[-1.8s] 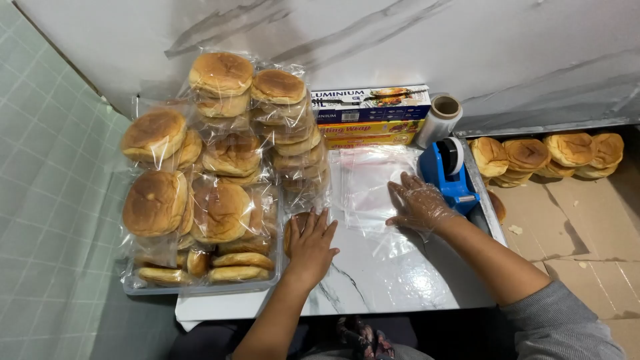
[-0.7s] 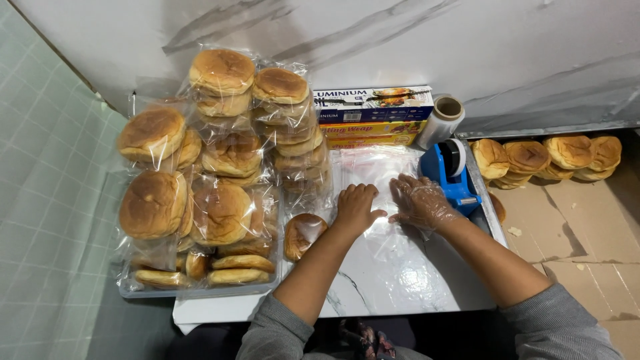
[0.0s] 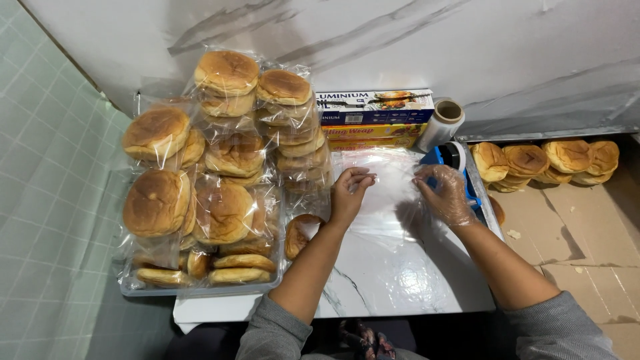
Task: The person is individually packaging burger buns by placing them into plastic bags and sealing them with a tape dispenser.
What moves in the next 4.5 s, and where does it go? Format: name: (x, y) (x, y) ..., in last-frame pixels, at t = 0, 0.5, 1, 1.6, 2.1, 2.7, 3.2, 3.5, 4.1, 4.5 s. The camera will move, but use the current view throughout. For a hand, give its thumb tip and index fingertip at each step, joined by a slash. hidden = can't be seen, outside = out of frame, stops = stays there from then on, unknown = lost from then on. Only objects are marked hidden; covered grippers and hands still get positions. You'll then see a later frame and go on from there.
clear plastic bag: (392, 188) (401, 187) (408, 184) (403, 196) (389, 180) (392, 181) stops
left hand: (369, 177)/(368, 170) (352, 171)/(363, 171) (362, 176)/(364, 168) (397, 211)/(399, 177) (371, 180)/(376, 178) (378, 183)/(371, 180) stops
right hand: (413, 180)/(417, 179) (440, 163)/(446, 169) (455, 159)/(459, 168) (419, 176)/(429, 184) (406, 187)/(414, 170) (426, 179)/(426, 176) (464, 156)/(462, 157) (512, 194)/(518, 198) (484, 215)/(479, 205) (486, 208)/(495, 208)

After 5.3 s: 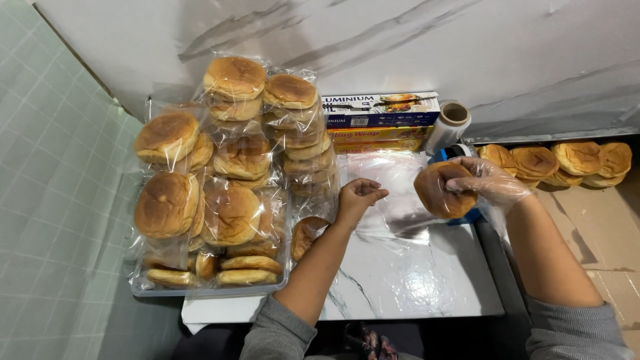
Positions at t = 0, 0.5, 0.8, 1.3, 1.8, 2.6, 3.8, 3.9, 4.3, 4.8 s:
burger bun: (445, 190) (414, 189) (415, 190) (417, 177) (413, 169) (396, 173) (399, 170) (399, 170) (403, 174) (388, 185)
clear plastic bag: (402, 193) (402, 195) (404, 195) (404, 184) (403, 174) (397, 177) (400, 175) (400, 175) (404, 176) (395, 185)
left hand: (387, 192)/(379, 187) (392, 197)/(383, 184) (393, 199)/(380, 180) (379, 188)/(375, 165) (371, 193)/(376, 163) (394, 213)/(384, 185) (400, 214)/(384, 179) (400, 214)/(384, 180) (353, 182)/(383, 172) (388, 194)/(377, 176)
right hand: (449, 187)/(442, 171) (420, 192)/(423, 175) (419, 191)/(421, 174) (427, 176)/(428, 166) (418, 177)/(420, 172) (399, 184)/(402, 172) (407, 182)/(408, 171) (405, 183)/(408, 170) (414, 184)/(416, 170) (444, 164)/(427, 155)

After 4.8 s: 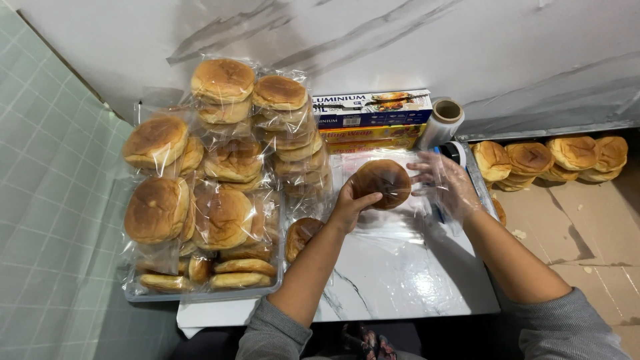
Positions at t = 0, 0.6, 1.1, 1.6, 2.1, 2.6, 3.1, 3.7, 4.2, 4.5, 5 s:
burger bun: (381, 184) (367, 177) (374, 181) (393, 195) (382, 193) (390, 196) (386, 194) (380, 198) (384, 195) (398, 177) (378, 193)
clear plastic bag: (389, 184) (378, 171) (382, 176) (393, 191) (384, 190) (390, 192) (389, 191) (382, 195) (384, 195) (398, 177) (378, 196)
left hand: (382, 194)/(371, 175) (367, 182)/(360, 168) (376, 188)/(367, 168) (378, 186)/(377, 174) (359, 174)/(370, 175) (363, 174)/(373, 178) (366, 182)/(363, 199) (365, 189)/(361, 203) (368, 186)/(368, 198) (379, 187)/(353, 162) (382, 197)/(376, 188)
right hand: (437, 162)/(420, 153) (446, 144)/(439, 145) (411, 171)/(397, 165) (415, 174)/(409, 171) (415, 169)/(414, 166) (427, 166)/(436, 150) (425, 176)/(427, 156) (385, 211)/(378, 194) (396, 206)/(387, 185) (398, 188)/(402, 176) (379, 209)/(377, 197)

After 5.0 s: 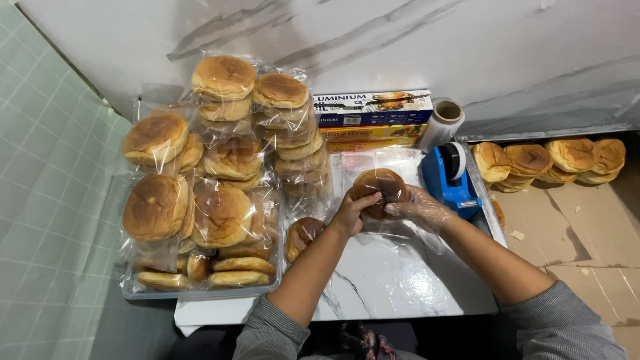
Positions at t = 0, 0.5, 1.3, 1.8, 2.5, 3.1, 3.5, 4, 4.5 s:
burger bun: (379, 193) (368, 186) (384, 201) (382, 211) (87, 141) (146, 123) (156, 125) stops
clear plastic bag: (379, 195) (368, 188) (384, 203) (380, 213) (84, 139) (146, 126) (156, 128) stops
left hand: (383, 196)/(377, 188) (366, 179)/(363, 173) (391, 201)/(377, 172) (389, 216)/(369, 171) (63, 134)/(30, 107) (143, 104)/(140, 101) (155, 109)/(145, 106) (136, 89)/(131, 97) (50, 132)/(43, 110)
right hand: (379, 208)/(378, 196) (404, 218)/(398, 213) (418, 168)/(417, 171) (404, 197)/(396, 190) (399, 203)/(397, 199) (396, 200)/(394, 191) stops

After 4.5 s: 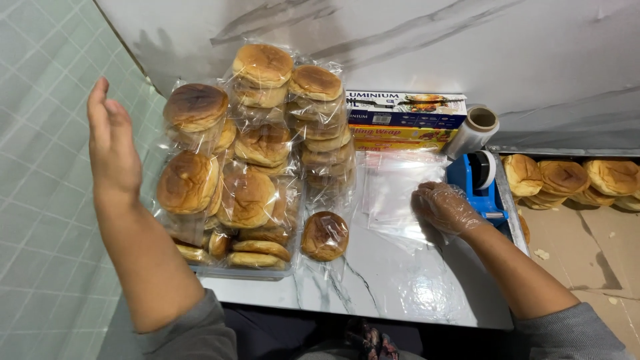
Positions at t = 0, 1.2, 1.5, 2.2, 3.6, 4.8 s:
left hand: (108, 102)/(101, 82) (398, 215)/(389, 181) (398, 219)/(388, 180) (400, 223)/(387, 182) (402, 239)/(394, 177) (382, 189)/(371, 159)
right hand: (420, 205)/(417, 193) (413, 215)/(415, 191) (414, 207)/(415, 192) (410, 211)/(411, 193) (416, 215)/(409, 198) (424, 192)/(424, 188)

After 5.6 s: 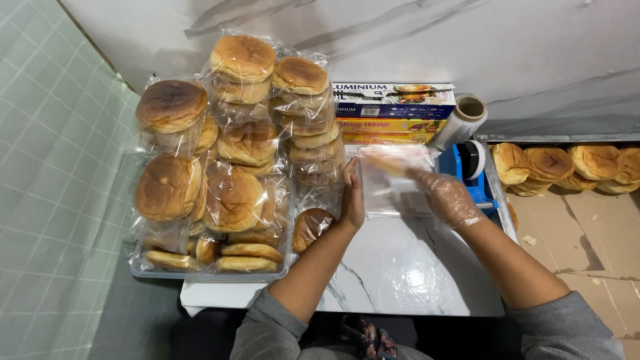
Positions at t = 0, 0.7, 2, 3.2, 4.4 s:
clear plastic bag: (396, 172) (391, 190) (394, 187) (398, 182) (401, 183)
stack of clear plastic bags: (395, 183) (390, 192) (393, 192) stops
left hand: (351, 175)/(355, 157) (378, 205)/(372, 163) (391, 214)/(382, 167) (381, 186)/(373, 175) (381, 192)/(378, 173)
right hand: (420, 182)/(407, 171) (405, 216)/(404, 197) (410, 205)/(410, 206) (415, 202)/(420, 202) (421, 198)/(421, 195)

